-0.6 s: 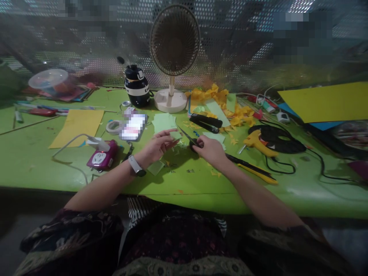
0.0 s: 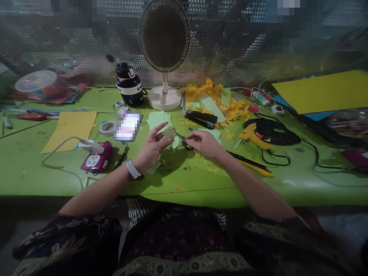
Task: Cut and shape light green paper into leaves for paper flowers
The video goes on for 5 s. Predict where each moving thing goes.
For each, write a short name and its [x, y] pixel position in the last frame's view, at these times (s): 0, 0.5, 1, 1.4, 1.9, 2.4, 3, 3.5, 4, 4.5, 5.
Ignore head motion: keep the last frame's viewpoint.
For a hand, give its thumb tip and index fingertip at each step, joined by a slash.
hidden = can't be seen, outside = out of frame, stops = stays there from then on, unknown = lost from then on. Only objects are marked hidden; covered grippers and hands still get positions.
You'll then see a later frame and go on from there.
small light green paper leaf: [170, 134] [183, 143] hidden hidden hidden [180, 145] [182, 144] [182, 145] [181, 145] [180, 145] [180, 142]
folded light green paper piece: hidden hidden [181, 152] [177, 157] stops
left hand: [173, 139]/[168, 123] [175, 144]/[173, 126] [177, 153]/[177, 146] [177, 150]/[173, 149] [178, 144]/[177, 144] [180, 147]/[179, 142] [179, 145]/[175, 147] [181, 146]/[179, 145] [181, 146]/[179, 145] [181, 148]/[182, 138] [179, 144]/[177, 135]
right hand: [185, 142]/[185, 143] [182, 144]/[185, 149] [194, 137]/[197, 139] [204, 135]/[206, 135] [203, 127]/[199, 128] [184, 147]/[178, 144] [184, 143]/[185, 146] [184, 143]/[184, 146] [185, 141]/[186, 143] [180, 143]/[185, 146] [182, 139]/[188, 143]

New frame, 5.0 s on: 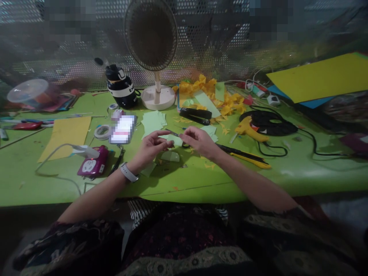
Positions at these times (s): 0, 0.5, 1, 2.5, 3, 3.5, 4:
left hand: [173, 142]/[172, 134] [174, 142]/[170, 134] [170, 137]/[165, 131] [172, 140]/[168, 146] [174, 144]/[171, 147] [174, 145]/[174, 136] [174, 148]/[177, 136]
right hand: [175, 138]/[182, 141] [174, 145]/[177, 148] [178, 143]/[180, 145] [176, 150]/[170, 145] [176, 149]/[171, 150] [175, 142]/[177, 144] [174, 141]/[178, 144]

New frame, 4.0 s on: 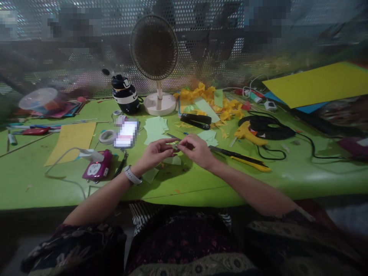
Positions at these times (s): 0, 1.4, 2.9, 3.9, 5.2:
black-handled scissors: [174, 138] [174, 138] [174, 138] [182, 143] [188, 135]
left hand: [176, 151]/[178, 141] [177, 156]/[180, 141] [179, 151]/[174, 157] [171, 141]/[168, 143] [173, 143]/[168, 146]
right hand: [176, 145]/[180, 148] [174, 150]/[184, 154] [175, 151]/[179, 157] [187, 148]/[190, 145] [187, 143]/[189, 138]

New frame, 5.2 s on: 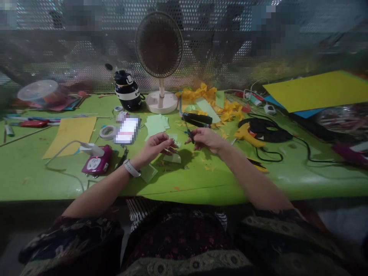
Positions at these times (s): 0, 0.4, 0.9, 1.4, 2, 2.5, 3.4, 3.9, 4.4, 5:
black-handled scissors: [189, 133] [189, 131] [184, 133] [180, 143] stops
small light green paper leaf: [174, 142] [177, 146] [177, 145] [167, 131] [166, 131] [166, 131] [165, 131] [166, 131] [165, 131] [167, 134]
left hand: [174, 141]/[170, 143] [179, 147]/[174, 149] [179, 146]/[174, 149] [166, 130]/[163, 134] [167, 130]/[163, 135] [167, 131]/[164, 136] [165, 130]/[163, 134] [168, 131]/[164, 136] [164, 130]/[162, 133] [167, 132]/[164, 136]
right hand: [188, 142]/[189, 137] [180, 144]/[188, 132] [178, 145]/[185, 134] [173, 151]/[180, 148] [170, 153]/[178, 151] [170, 152]/[178, 151] stops

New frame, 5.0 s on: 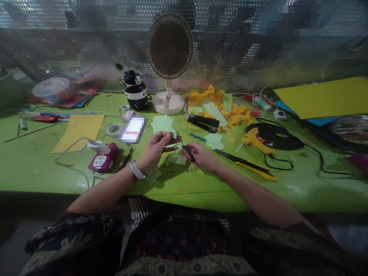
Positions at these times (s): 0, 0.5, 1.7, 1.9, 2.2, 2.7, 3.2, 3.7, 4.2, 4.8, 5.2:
black-handled scissors: [185, 148] [185, 148] [184, 147] [184, 147] [184, 148] [189, 138] [192, 137] [191, 138] [186, 135] stops
small light green paper leaf: [174, 135] [174, 135] [172, 134] [172, 133] [172, 134] [169, 135] [169, 135] [171, 134] [172, 136] [182, 143] hidden
left hand: [174, 133]/[170, 137] [174, 133]/[170, 137] [171, 131]/[168, 135] [171, 131]/[168, 135] [171, 131]/[168, 135] [167, 128]/[169, 132] [168, 130]/[174, 132] [174, 137]/[174, 129] [177, 140]/[178, 127] [177, 140]/[177, 137] [176, 162]/[173, 159]
right hand: [176, 151]/[184, 154] [177, 150]/[184, 155] [177, 150]/[185, 156] [177, 151]/[185, 156] [177, 151]/[185, 156] [185, 145]/[193, 145] [194, 144]/[197, 144] [192, 144]/[196, 142] [185, 142]/[184, 143] [181, 146]/[184, 148] [184, 143]/[188, 144]

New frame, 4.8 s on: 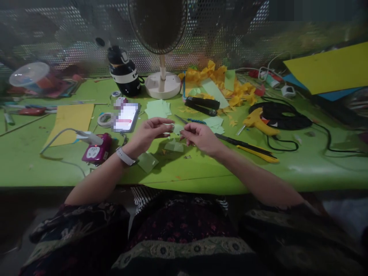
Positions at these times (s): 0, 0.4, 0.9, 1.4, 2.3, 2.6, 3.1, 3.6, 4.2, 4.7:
folded light green paper piece: [174, 146] [179, 146] [173, 131] [176, 133] [177, 134] [178, 135] [178, 131] [178, 131] [184, 132] [197, 144]
left hand: [172, 126]/[172, 123] [174, 150]/[170, 146] [176, 135]/[174, 126] [177, 135]/[177, 133] [177, 137]/[179, 135] [180, 137]/[178, 137] [179, 134]/[178, 129] [181, 135]/[174, 139] [186, 137]/[179, 141] [192, 129]/[188, 130]
right hand: [176, 132]/[181, 134] [179, 129]/[184, 129] [180, 133]/[184, 135] [179, 136]/[184, 135] [181, 136]/[186, 135] [181, 137]/[185, 136] [179, 134]/[187, 131] [177, 135]/[187, 135] [183, 137]/[192, 136] [197, 145]/[204, 145]

